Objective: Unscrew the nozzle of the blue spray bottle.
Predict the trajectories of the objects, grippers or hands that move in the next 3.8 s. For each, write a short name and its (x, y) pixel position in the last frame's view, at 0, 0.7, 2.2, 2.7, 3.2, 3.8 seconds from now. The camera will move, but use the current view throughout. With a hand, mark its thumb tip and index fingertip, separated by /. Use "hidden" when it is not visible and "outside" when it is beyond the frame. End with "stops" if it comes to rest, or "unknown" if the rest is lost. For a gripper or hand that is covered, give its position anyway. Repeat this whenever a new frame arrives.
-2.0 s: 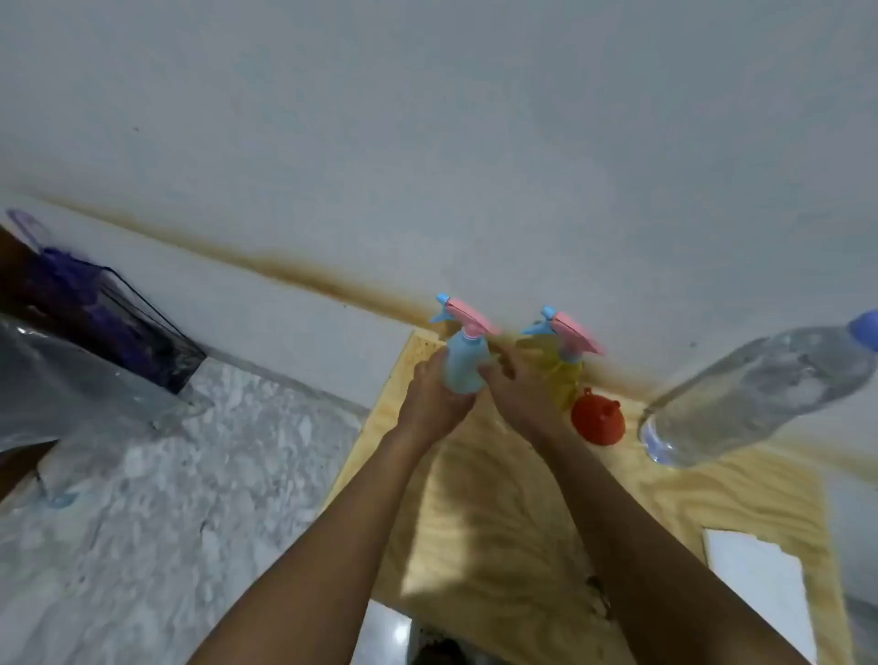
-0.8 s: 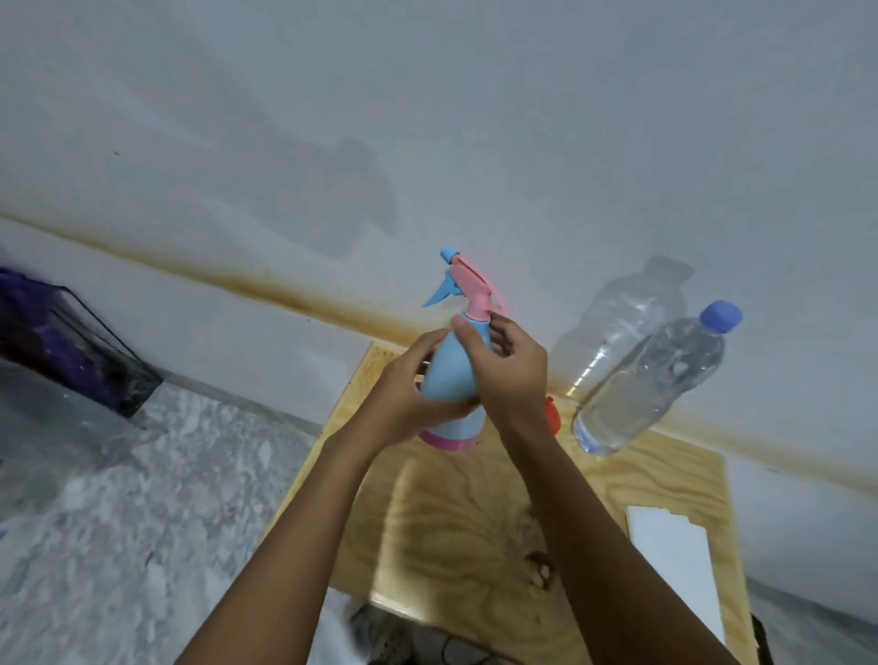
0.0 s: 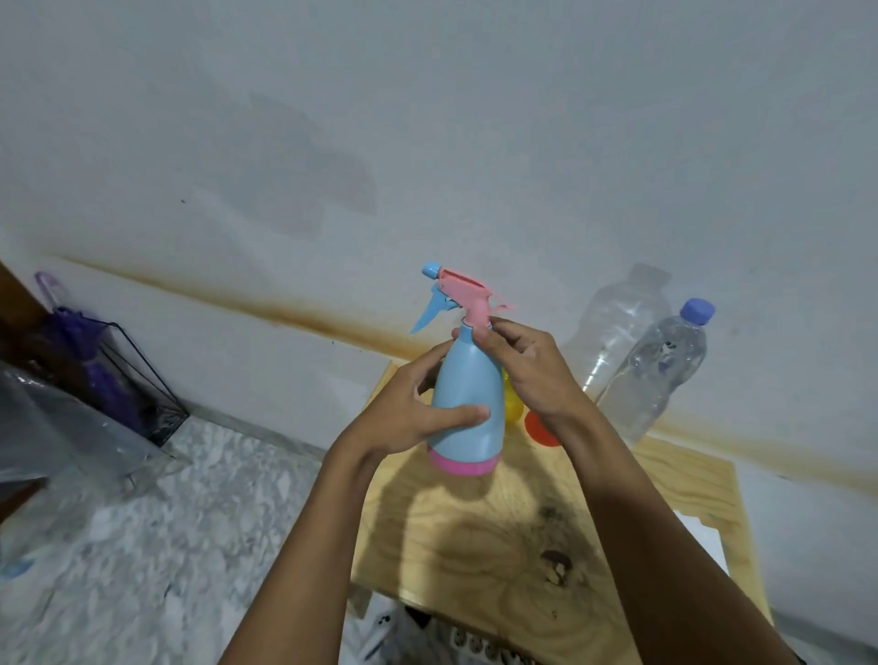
blue spray bottle body: (468, 402) (456, 385) (441, 389) (459, 404) (459, 435) (474, 473)
pink and blue spray nozzle: (461, 292) (473, 291) (464, 297) (487, 296) (576, 309) (517, 438)
left hand: (487, 407)/(478, 342) (485, 394)/(469, 336) (477, 404)/(440, 348) (490, 423)/(456, 365) (482, 458)/(455, 407) (504, 496)/(462, 450)
right hand: (475, 325)/(459, 329) (464, 321)/(469, 313) (457, 324)/(457, 315) (481, 321)/(481, 302) (563, 334)/(569, 324) (516, 451)/(523, 463)

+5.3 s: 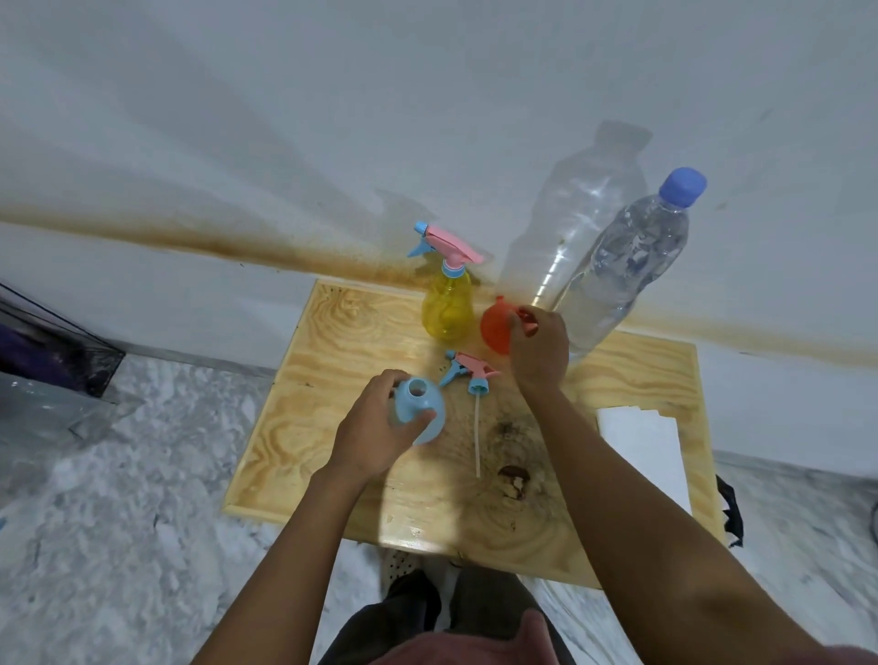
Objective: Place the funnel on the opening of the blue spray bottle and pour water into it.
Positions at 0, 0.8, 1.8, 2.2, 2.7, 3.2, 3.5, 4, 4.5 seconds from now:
red funnel: (501, 326) (426, 370) (419, 382) (417, 380) (428, 375) stops
clear plastic water bottle: (619, 271) (619, 271) (619, 271) (619, 271) (619, 271) (625, 279) (626, 280) (626, 317) (610, 368)
blue bottle cap: (682, 188) (682, 188) (682, 188) (682, 188) (682, 188) (674, 188) (670, 192) (678, 224) (662, 290)
left hand: (435, 410)/(415, 381) (393, 339)/(406, 330) (397, 352)/(387, 378) (394, 350)/(396, 350) (568, 270)/(556, 241) (687, 255)/(655, 203) (677, 252)/(657, 209) (689, 291)/(657, 231) (658, 355)/(648, 298)
right hand: (513, 313)/(518, 310) (467, 318)/(449, 328) (452, 366)/(457, 356) (455, 361)/(452, 351) (627, 331)/(650, 312) (617, 281)/(655, 229) (622, 273)/(655, 225) (631, 310)/(658, 262) (612, 371)/(649, 310)

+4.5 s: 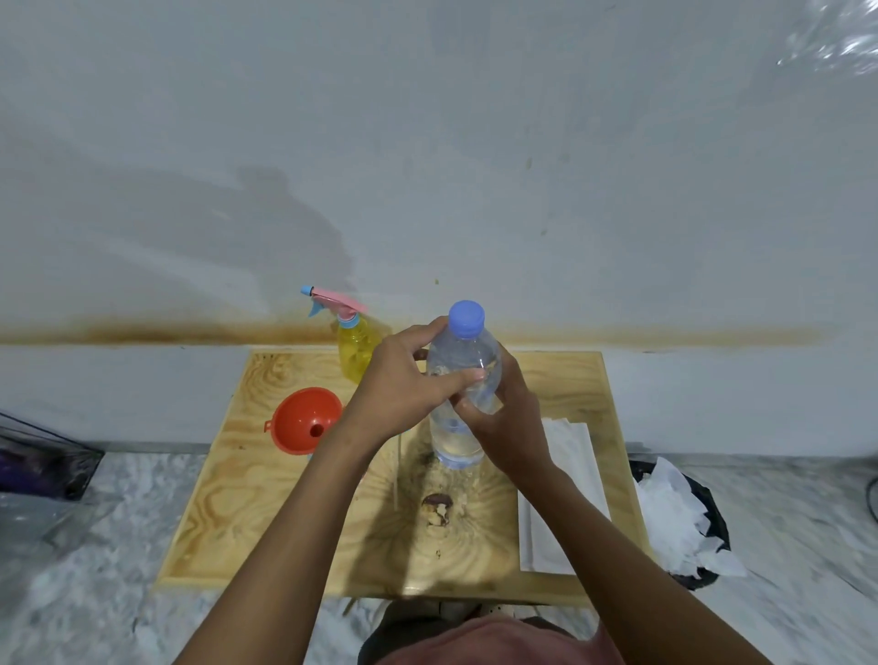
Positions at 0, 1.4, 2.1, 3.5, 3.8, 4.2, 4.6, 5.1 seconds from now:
clear plastic water bottle: (462, 391) (463, 413) (460, 413) (460, 406) (461, 407) (462, 409) (461, 405) (460, 400)
blue bottle cap: (466, 318) (459, 342) (455, 341) (517, 446) (501, 490) (502, 497) stops
left hand: (480, 373)/(470, 326) (481, 389)/(462, 337) (479, 390)/(465, 339) (480, 391)/(461, 338) (482, 392)/(461, 342) (484, 395)/(462, 340) (465, 387)/(455, 335) (455, 385)/(452, 334)
right hand: (450, 393)/(478, 335) (448, 351)/(442, 318) (429, 356)/(443, 302) (507, 451)/(513, 428) (496, 492)/(498, 472) (497, 435)/(509, 407) (445, 413)/(483, 339) (438, 394)/(472, 330)

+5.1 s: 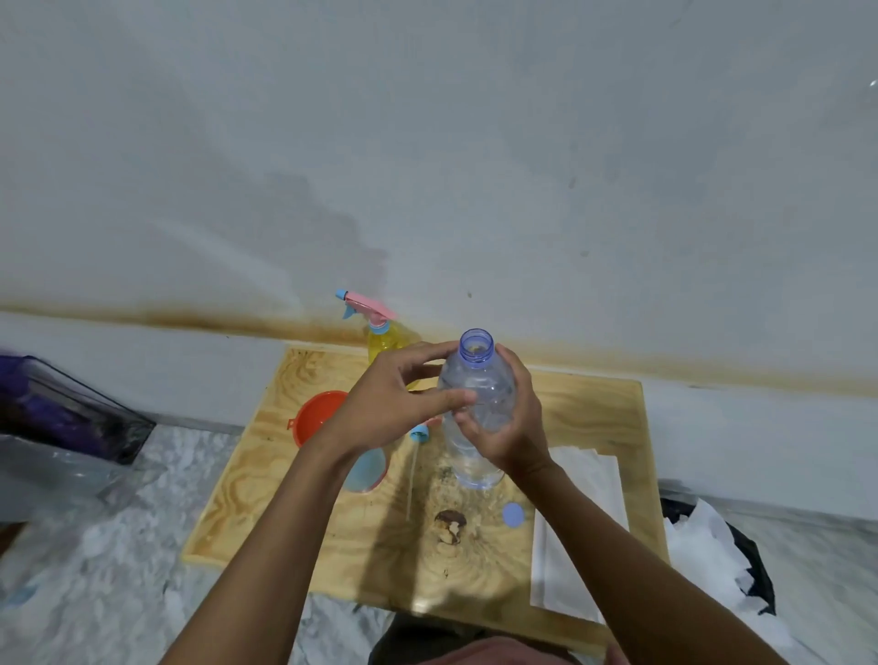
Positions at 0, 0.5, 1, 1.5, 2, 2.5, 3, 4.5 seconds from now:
clear plastic water bottle: (477, 411) (452, 396) (417, 465) (403, 507) (408, 522) (414, 526) (421, 527) (432, 533)
left hand: (471, 396)/(473, 345) (398, 354)/(399, 309) (299, 408)/(296, 392) (300, 416)/(305, 408) stops
right hand: (454, 403)/(496, 342) (428, 368)/(465, 305) (371, 421)/(382, 350) (356, 459)/(363, 397) (352, 464)/(360, 407) (354, 466)/(363, 414) stops

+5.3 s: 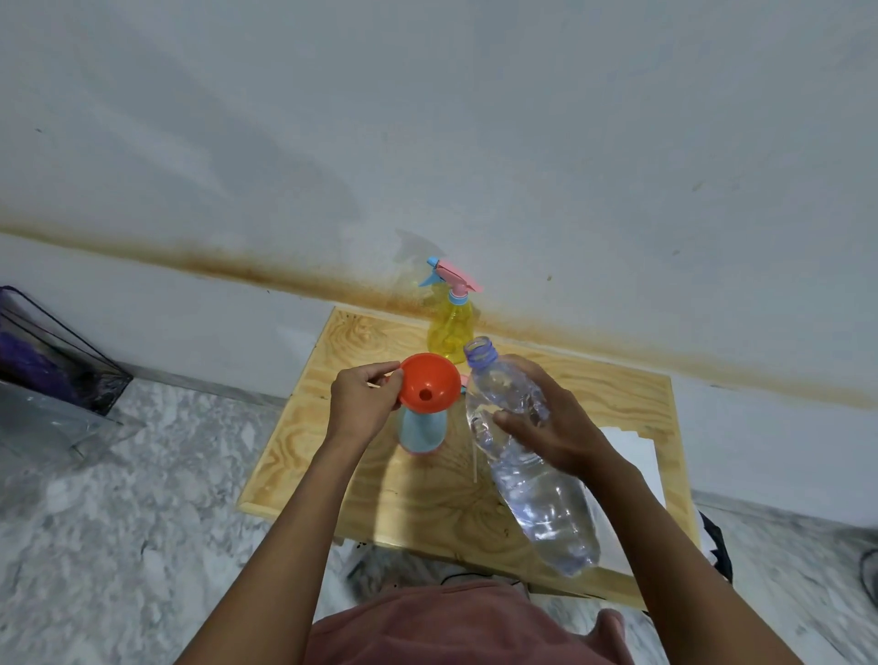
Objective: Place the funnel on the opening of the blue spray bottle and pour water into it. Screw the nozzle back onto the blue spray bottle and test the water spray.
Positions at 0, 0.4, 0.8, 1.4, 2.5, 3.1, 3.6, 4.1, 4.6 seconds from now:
blue spray bottle body: (423, 429) (423, 429) (423, 429) (423, 429) (423, 418) (424, 420) (425, 420) (426, 418) (408, 410)
pink and blue spray nozzle: (465, 381) (465, 381) (465, 381) (465, 381) (465, 381) (465, 381) (465, 381) (465, 381) (439, 361)
red funnel: (429, 383) (424, 384) (426, 380) (424, 381) (469, 395) (515, 454) (511, 461) (482, 443) (482, 443)
clear plastic water bottle: (527, 459) (543, 383) (542, 351) (548, 360) (553, 355) stops
left hand: (400, 371)/(399, 363) (401, 370)/(400, 362) (400, 369)/(401, 361) (401, 371)/(401, 362) (417, 413)/(414, 375) (428, 411)/(425, 386) (429, 413)/(424, 387) (435, 434)/(428, 398) (419, 425)/(407, 386)
right hand: (493, 412)/(497, 357) (543, 340)/(581, 299) (536, 315)/(587, 288) (544, 344)/(610, 325) (500, 393)/(502, 386) (530, 486)/(532, 482) (521, 475)/(524, 463) (464, 408)/(475, 404) (458, 402)/(470, 396)

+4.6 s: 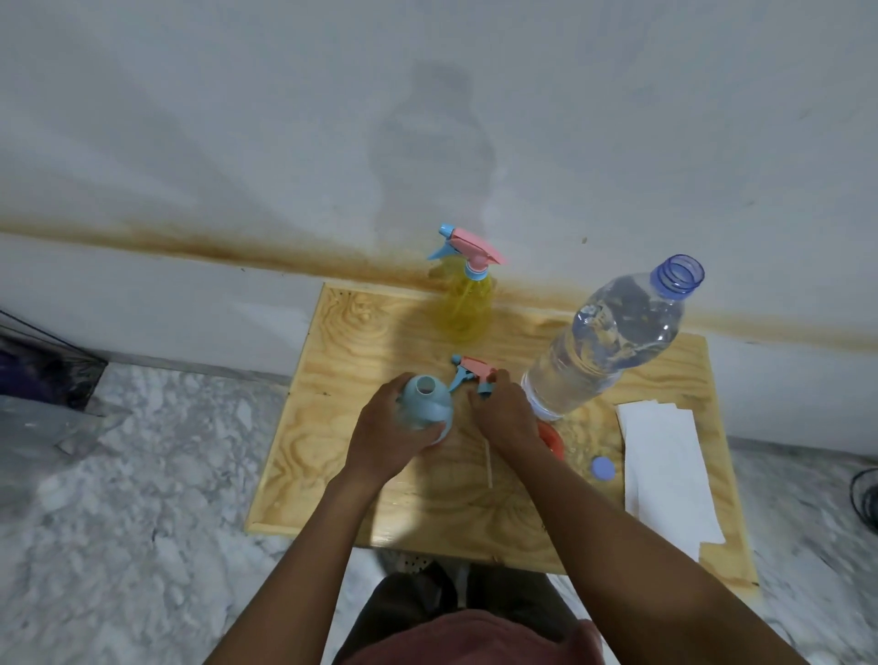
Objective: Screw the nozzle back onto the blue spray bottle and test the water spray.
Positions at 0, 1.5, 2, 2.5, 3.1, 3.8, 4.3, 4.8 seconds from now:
blue spray bottle body: (427, 407) (394, 405) (384, 406) (388, 410) (392, 407) (419, 416) (414, 400) (425, 435)
pink and blue spray nozzle: (475, 370) (411, 340) (360, 377) (356, 370) (395, 379) (402, 398) (423, 360) (401, 384)
left hand: (443, 427)/(425, 384) (426, 416)/(397, 357) (425, 410)/(392, 343) (425, 410)/(394, 339) (433, 397)/(407, 333) (442, 403)/(423, 342) (455, 399)/(425, 331) (449, 430)/(451, 372)
right hand: (481, 390)/(492, 379) (416, 322)/(415, 301) (389, 345)/(398, 319) (405, 333)/(390, 318) (398, 335)/(412, 303) (408, 341)/(390, 320) (416, 324)/(418, 320) (395, 317)/(371, 318)

